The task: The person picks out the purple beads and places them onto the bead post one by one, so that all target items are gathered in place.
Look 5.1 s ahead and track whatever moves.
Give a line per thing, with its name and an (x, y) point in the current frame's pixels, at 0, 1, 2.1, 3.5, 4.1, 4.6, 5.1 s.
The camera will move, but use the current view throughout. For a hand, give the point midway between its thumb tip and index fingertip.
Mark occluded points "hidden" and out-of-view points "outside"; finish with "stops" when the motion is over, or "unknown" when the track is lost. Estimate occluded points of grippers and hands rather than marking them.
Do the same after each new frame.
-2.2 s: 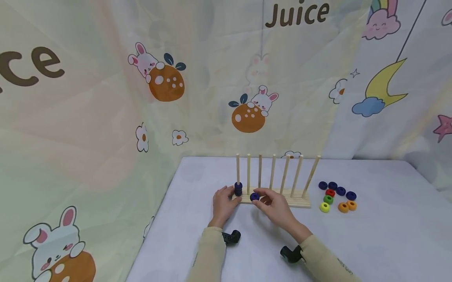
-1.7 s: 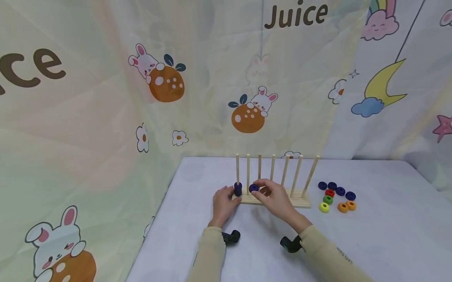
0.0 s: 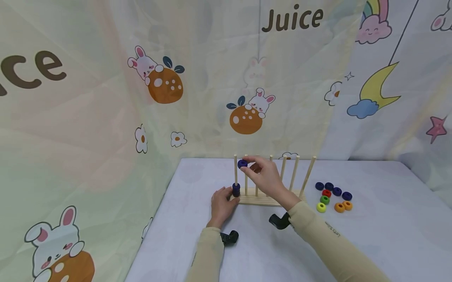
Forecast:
purple bead: (242, 164) (238, 156) (236, 157) (236, 183) stops
right hand: (244, 164) (240, 156) (237, 158) (246, 155) (259, 173) (274, 184) (281, 186)

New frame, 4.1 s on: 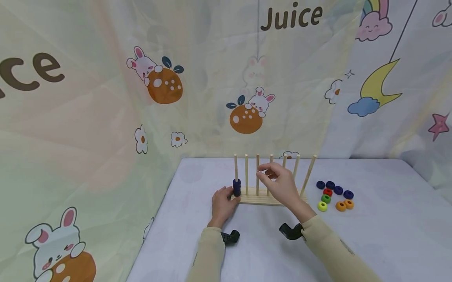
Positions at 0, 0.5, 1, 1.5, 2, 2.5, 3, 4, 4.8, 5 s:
right hand: (260, 172) (274, 184) (282, 186) (299, 181) (312, 180) (329, 181) (342, 186) (357, 193) (354, 195) (354, 196)

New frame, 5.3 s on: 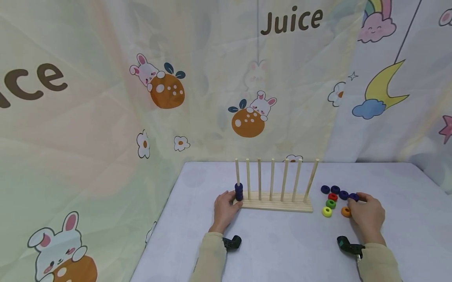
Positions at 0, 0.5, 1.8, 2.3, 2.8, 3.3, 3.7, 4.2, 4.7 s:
purple bead: (354, 197) (353, 193) (320, 190) (303, 194) (286, 198) (281, 196) (274, 197) (268, 202) (264, 202)
right hand: (359, 199) (359, 193) (320, 191) (304, 196) (286, 200) (281, 198) (276, 199) (270, 203) (265, 203)

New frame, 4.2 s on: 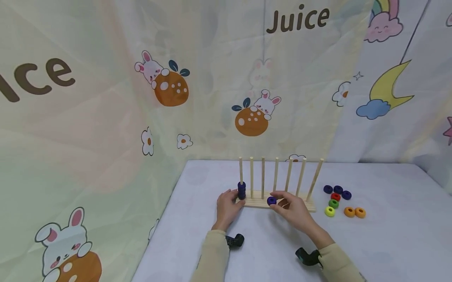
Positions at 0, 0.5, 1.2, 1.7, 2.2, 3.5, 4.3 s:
purple bead: (272, 201) (268, 201) (260, 189) (256, 176) (248, 160) (242, 176) (242, 181)
right hand: (273, 202) (268, 202) (260, 190) (257, 177) (248, 162) (243, 160) (253, 189)

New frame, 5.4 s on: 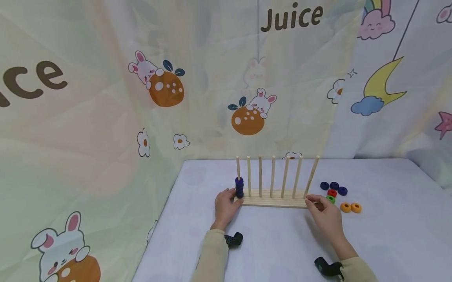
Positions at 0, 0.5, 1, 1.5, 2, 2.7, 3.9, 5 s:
right hand: (310, 200) (332, 196) (349, 194) (351, 192) (348, 193) (347, 191) (349, 193) (343, 191)

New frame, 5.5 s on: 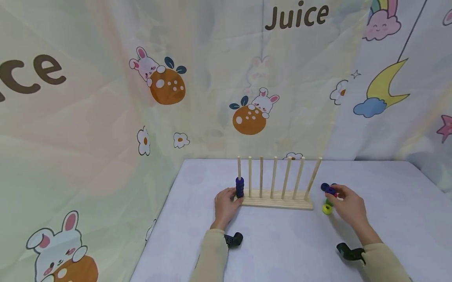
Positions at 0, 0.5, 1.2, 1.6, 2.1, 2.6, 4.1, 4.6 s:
purple bead: (331, 191) (319, 192) (304, 196) (297, 196) (286, 199) (277, 193) (251, 163) (247, 159)
right hand: (333, 192) (320, 193) (306, 197) (298, 197) (287, 200) (278, 194) (252, 164) (248, 160)

